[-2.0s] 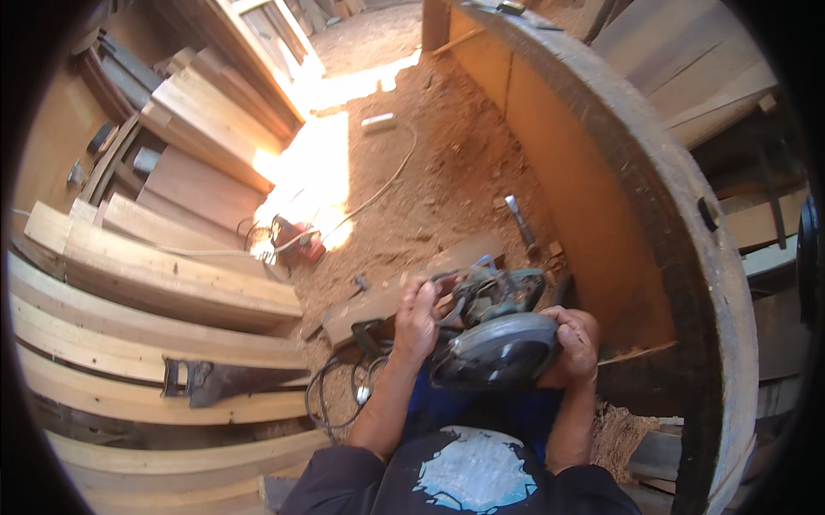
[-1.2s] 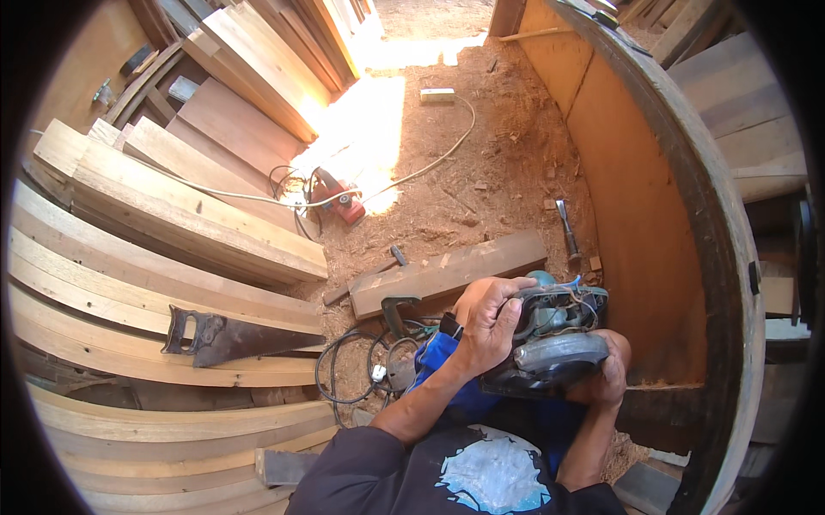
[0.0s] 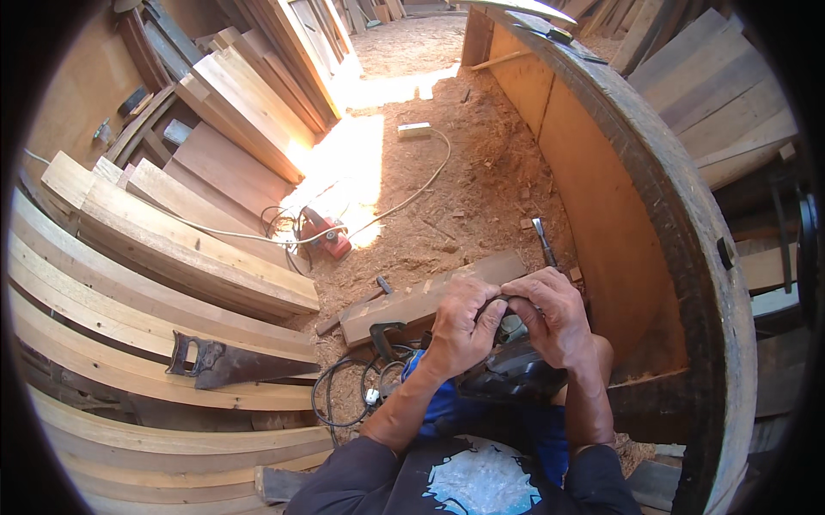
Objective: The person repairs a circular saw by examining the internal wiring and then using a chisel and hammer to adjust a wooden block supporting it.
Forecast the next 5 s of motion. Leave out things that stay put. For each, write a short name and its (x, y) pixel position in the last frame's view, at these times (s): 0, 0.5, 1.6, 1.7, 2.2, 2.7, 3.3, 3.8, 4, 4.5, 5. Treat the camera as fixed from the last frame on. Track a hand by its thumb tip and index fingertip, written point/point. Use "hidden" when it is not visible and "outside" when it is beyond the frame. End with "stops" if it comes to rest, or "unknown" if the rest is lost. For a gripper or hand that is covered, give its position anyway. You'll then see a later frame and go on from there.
circular saw: (512, 354) (507, 356) (516, 351) (520, 348) (524, 348) (521, 349) (490, 351) (441, 366) (441, 363) (440, 367) (443, 370)
left hand: (503, 305)/(500, 293) (502, 298)/(503, 285) (484, 291)/(494, 284) (480, 287)/(491, 281) (471, 279)/(481, 274) (463, 278)/(475, 275) (411, 278)/(425, 272) (378, 311)/(392, 310) (389, 305)/(402, 306) (396, 311)/(407, 313) (402, 308)/(411, 311)
right hand: (515, 305)/(512, 287) (525, 292)/(524, 287) (535, 278)/(531, 267) (553, 270)/(549, 260) (577, 295)/(572, 285) (566, 353)/(557, 340) (544, 339)/(530, 340) (467, 351)/(472, 356) (466, 343)/(472, 353) (455, 338)/(467, 347) (412, 305)/(412, 301)

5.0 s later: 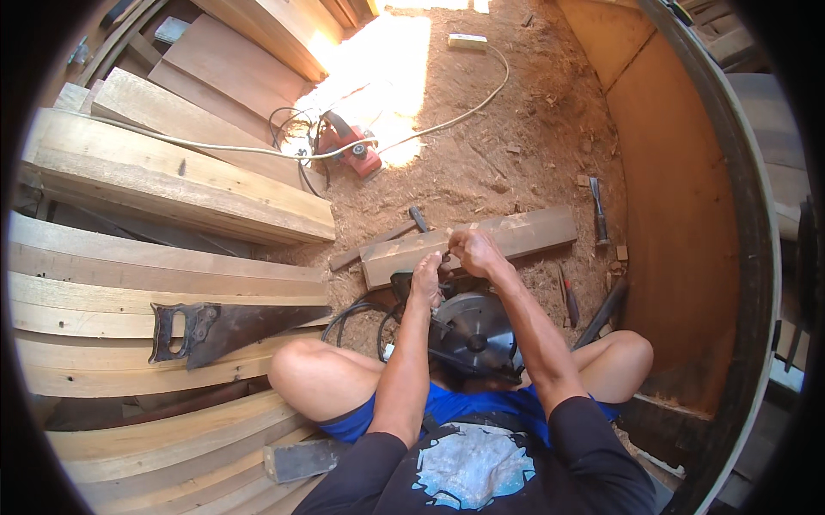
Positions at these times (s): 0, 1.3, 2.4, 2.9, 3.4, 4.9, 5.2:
circular saw: (473, 331) (463, 331) (471, 324) (457, 333) (459, 335) (451, 334) (447, 339)
left hand: (434, 250)/(444, 254) (434, 253)/(442, 259) (444, 271)/(453, 266) (436, 261)/(444, 259) (436, 258)/(437, 253) (423, 261)/(418, 259) (423, 264)/(418, 261)
right hand: (449, 250)/(449, 244) (457, 245)/(456, 242) (474, 242)/(473, 239) (468, 249)/(464, 250) (460, 254)/(460, 253) (593, 255)/(593, 243) (589, 265)/(590, 251)

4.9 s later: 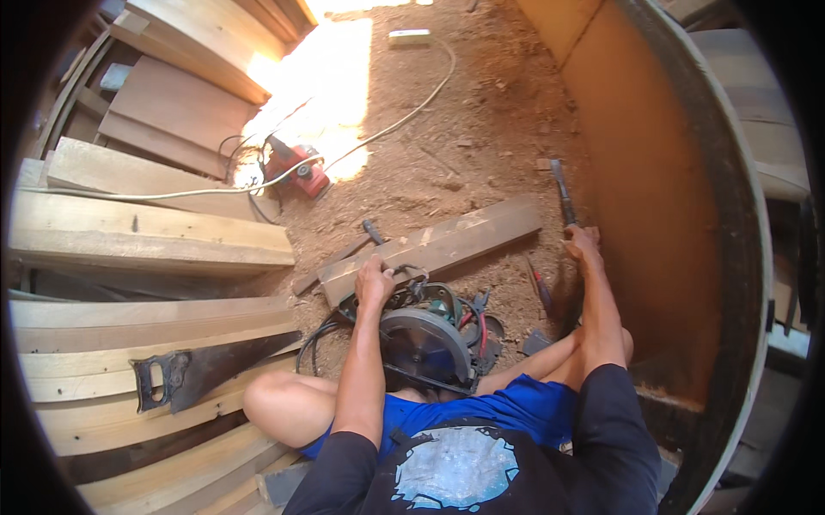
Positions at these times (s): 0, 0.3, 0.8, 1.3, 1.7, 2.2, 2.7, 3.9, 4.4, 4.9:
chisel with dark handle: (563, 196) (567, 199) (575, 199) (535, 189) (479, 218) (470, 244) (471, 242) (463, 247) (460, 245) (463, 255)
left hand: (389, 271)/(384, 269) (389, 274)/(384, 272) (395, 269)/(390, 268) (393, 268)/(388, 267) (391, 265)/(388, 262) (380, 270)/(381, 265) (381, 268)/(383, 264) (383, 265)/(385, 259) (373, 294)/(377, 288) (355, 283)/(359, 279)
right hand: (569, 243)/(568, 230) (567, 252)/(566, 238) (571, 239)/(576, 227) (553, 189)/(556, 182) (516, 227)/(516, 211) (492, 283)/(496, 264) (489, 282)/(495, 257) (488, 276)/(479, 261) (461, 272)/(458, 263) (431, 288)/(426, 282)

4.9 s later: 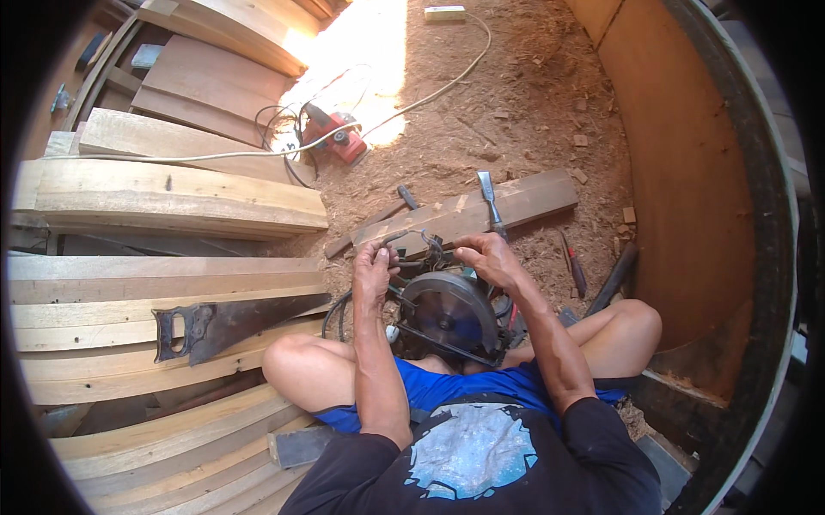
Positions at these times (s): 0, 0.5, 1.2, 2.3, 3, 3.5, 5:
right hand: (460, 253)/(455, 247) (441, 253)/(443, 252) (452, 248)/(451, 254) stops

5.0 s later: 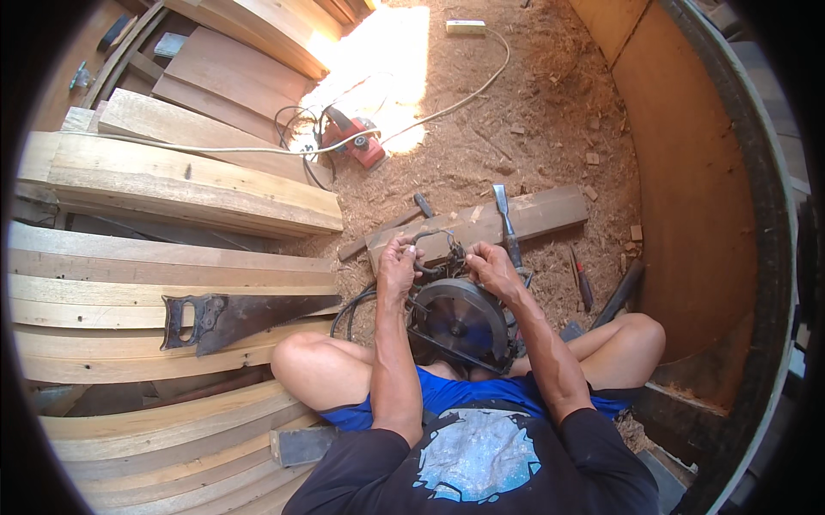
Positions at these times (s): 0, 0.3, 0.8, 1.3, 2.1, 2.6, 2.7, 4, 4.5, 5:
chisel with dark handle: (508, 229) (508, 229) (508, 229) (508, 229) (502, 229) (458, 242) (427, 249) (386, 235) (415, 217) (417, 219)
left hand: (413, 245)/(414, 238) (417, 242)/(418, 235) (419, 238)/(424, 233) (413, 236)/(415, 231) (420, 238)/(421, 231) (424, 241)/(427, 237) (424, 240)/(428, 237) (427, 242)/(426, 237) (456, 224)/(446, 200) (459, 218)/(456, 200)
right hand: (468, 257)/(468, 262) (473, 254)/(473, 259) (565, 254)/(568, 253) (577, 276)/(593, 270) (509, 255)/(525, 236) (516, 244)/(504, 226) (506, 242)/(491, 230) (428, 189)/(441, 220) (433, 180)/(451, 208) (424, 191)/(450, 175)

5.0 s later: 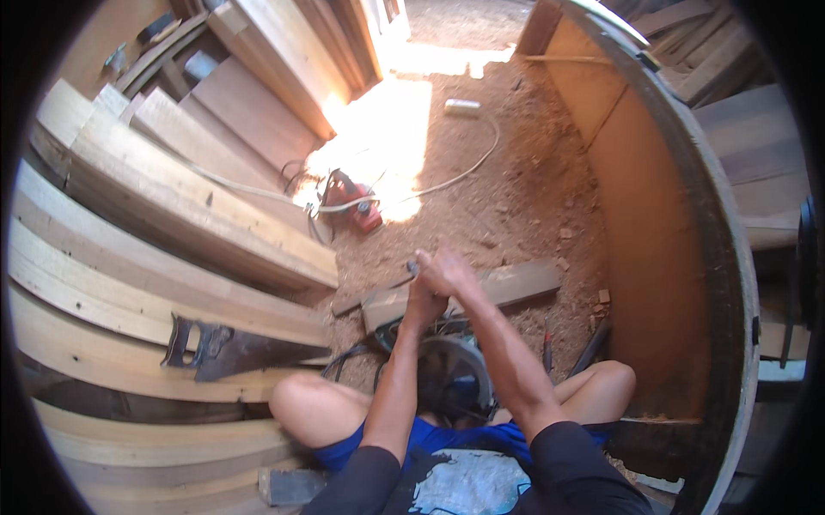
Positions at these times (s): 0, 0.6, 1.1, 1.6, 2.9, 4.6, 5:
chisel with dark handle: (424, 278) (429, 284) (417, 287) (399, 282) (404, 283) (411, 269) (415, 270)
hammer with wooden handle: (375, 291) (375, 291) (367, 297) (367, 293) (436, 240) (560, 337) (560, 337)
left hand: (444, 285)/(442, 268) (440, 283)/(431, 275) (433, 286)/(425, 280) (417, 279)/(412, 275) (422, 282)/(417, 279) (426, 271)/(418, 265) (431, 274)/(426, 273)
right hand: (415, 260)/(437, 247) (429, 269)/(424, 266) (404, 289)/(404, 288) (394, 288)/(398, 285) (474, 253)/(476, 248) (464, 296)/(462, 292) (436, 311)/(435, 309)

